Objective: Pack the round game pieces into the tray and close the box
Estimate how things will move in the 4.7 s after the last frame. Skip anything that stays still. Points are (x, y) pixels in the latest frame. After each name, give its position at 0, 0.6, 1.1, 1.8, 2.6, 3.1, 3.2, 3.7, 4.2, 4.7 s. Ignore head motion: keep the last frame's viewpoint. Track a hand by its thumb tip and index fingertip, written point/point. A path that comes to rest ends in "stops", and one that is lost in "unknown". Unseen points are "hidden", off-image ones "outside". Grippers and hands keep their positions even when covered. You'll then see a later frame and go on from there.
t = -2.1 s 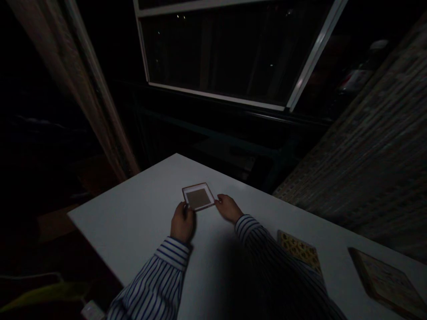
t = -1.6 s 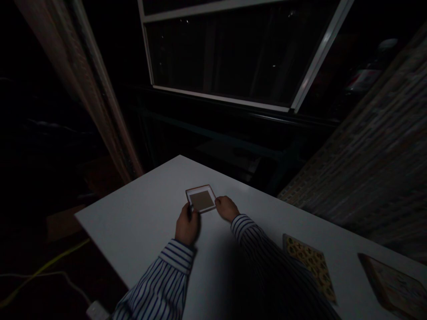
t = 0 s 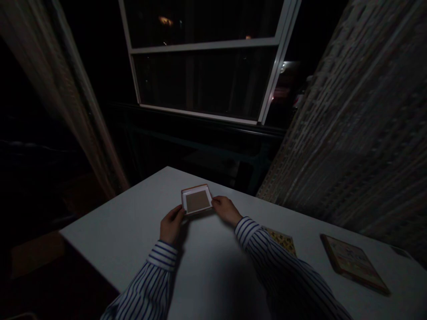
Chinese chess box lid: (197, 200) (210, 200) (221, 203) (234, 206) (246, 210) (252, 211) (254, 211) (259, 208) (267, 207) (271, 204)
left hand: (184, 209)/(183, 206) (196, 210)/(195, 206) (208, 211)/(207, 207) (221, 214)/(220, 209) (233, 215)/(230, 209) (245, 221)/(237, 209) (246, 221)/(238, 209) (249, 213)/(243, 205) (257, 208)/(251, 200) (265, 207)/(259, 195)
right hand: (213, 201)/(208, 204) (227, 204)/(221, 205) (239, 208)/(233, 208) (252, 213)/(248, 212) (263, 219)/(259, 214) (268, 220)/(264, 214) (270, 220)/(265, 213) (273, 225)/(269, 211) (283, 221)/(278, 208) (289, 219)/(284, 207)

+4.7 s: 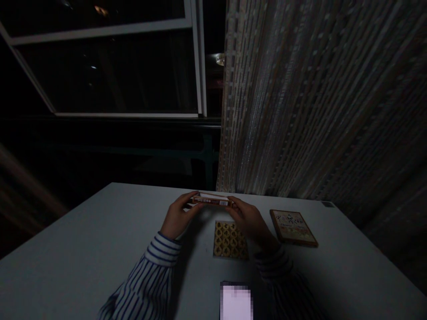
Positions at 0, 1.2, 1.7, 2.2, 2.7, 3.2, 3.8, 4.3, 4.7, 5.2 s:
Chinese chess box lid: (211, 199) (214, 195) (214, 197) (216, 202) (215, 208) (213, 207) (212, 204) (212, 198) (216, 196) (220, 199)
left hand: (202, 205)/(199, 192) (202, 198)/(204, 189) (202, 202)/(202, 190) (200, 199)/(199, 185) (200, 198)/(200, 187) (196, 193)/(197, 186) (194, 189)/(194, 187) (194, 189)/(193, 185) (196, 190)/(195, 188) (201, 200)/(204, 199)
right hand: (228, 209)/(225, 198) (231, 201)/(229, 196) (233, 204)/(230, 194) (234, 203)/(233, 193) (236, 200)/(235, 189) (237, 201)/(234, 190) (236, 204)/(232, 192) (235, 205)/(232, 194) (238, 200)/(235, 192) (244, 197)/(241, 190)

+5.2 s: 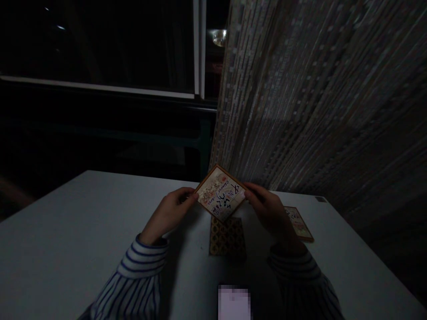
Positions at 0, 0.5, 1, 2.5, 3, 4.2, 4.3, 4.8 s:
left hand: (199, 194)/(201, 193) (200, 195)/(199, 187) (202, 194)/(203, 186) (203, 197)/(204, 183) (202, 197)/(204, 185) (196, 189)/(197, 184) (197, 190)/(198, 185) (201, 196)/(201, 187)
right hand: (247, 192)/(242, 183) (245, 194)/(240, 185) (242, 196)/(237, 188) (240, 201)/(233, 189) (240, 200)/(235, 185) (244, 196)/(241, 186) stops

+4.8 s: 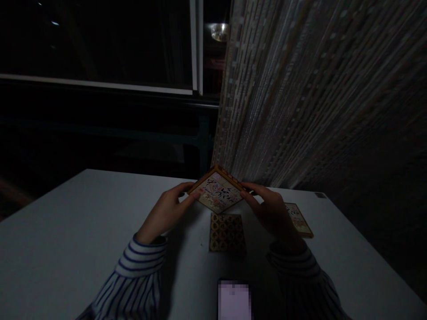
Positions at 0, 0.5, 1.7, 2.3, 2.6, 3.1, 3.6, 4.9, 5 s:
Chinese chess box lid: (217, 190) (217, 194) (217, 196) (217, 191) (218, 189) (216, 187) (219, 187) (230, 187) (230, 188)
left hand: (199, 193)/(200, 184) (201, 197)/(200, 173) (199, 194)/(196, 174) (201, 194)/(193, 169) (203, 196)/(193, 168) (202, 192)/(194, 167) (203, 192)/(199, 170) (218, 205)/(217, 186) (217, 203)/(216, 184)
right hand: (244, 193)/(240, 184) (240, 196)/(235, 188) (239, 199)/(240, 174) (239, 196)/(238, 176) (240, 194)/(239, 176) (237, 205)/(238, 175) (243, 213)/(240, 183) (251, 210)/(246, 188) (251, 209)/(246, 187)

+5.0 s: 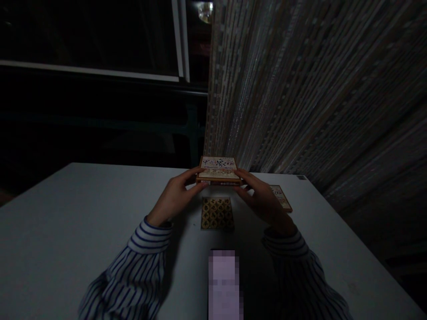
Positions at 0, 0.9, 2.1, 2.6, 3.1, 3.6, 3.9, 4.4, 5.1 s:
Chinese chess box lid: (218, 171) (220, 173) (218, 177) (218, 183) (218, 185) stops
left hand: (207, 184)/(206, 168) (202, 173)/(203, 165) (206, 172)/(208, 170) (206, 178)/(207, 177) (207, 180)/(208, 181) (207, 181)/(208, 182) stops
right hand: (237, 189)/(233, 170) (237, 179)/(235, 166) (235, 178)/(233, 170) (233, 181)/(232, 175) (233, 183)/(232, 177) (233, 185)/(232, 179) stops

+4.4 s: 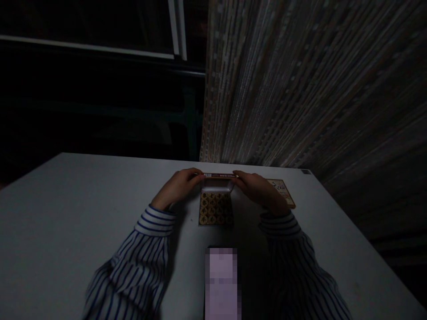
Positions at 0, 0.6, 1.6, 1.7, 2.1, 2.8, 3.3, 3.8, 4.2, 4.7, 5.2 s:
Chinese chess box lid: (218, 182) (217, 183) (219, 183) (219, 183) (218, 185) (218, 187) (218, 190) (217, 194) (217, 196) stops
left hand: (205, 176)/(207, 178) (205, 176)/(206, 178) (206, 177)/(207, 178) (206, 178)/(206, 177) (205, 180)/(206, 181) (205, 186)/(206, 184) (204, 190)/(205, 188) (202, 195)/(204, 190) (203, 197)/(203, 191) (201, 201)/(202, 191) (201, 206)/(203, 195)

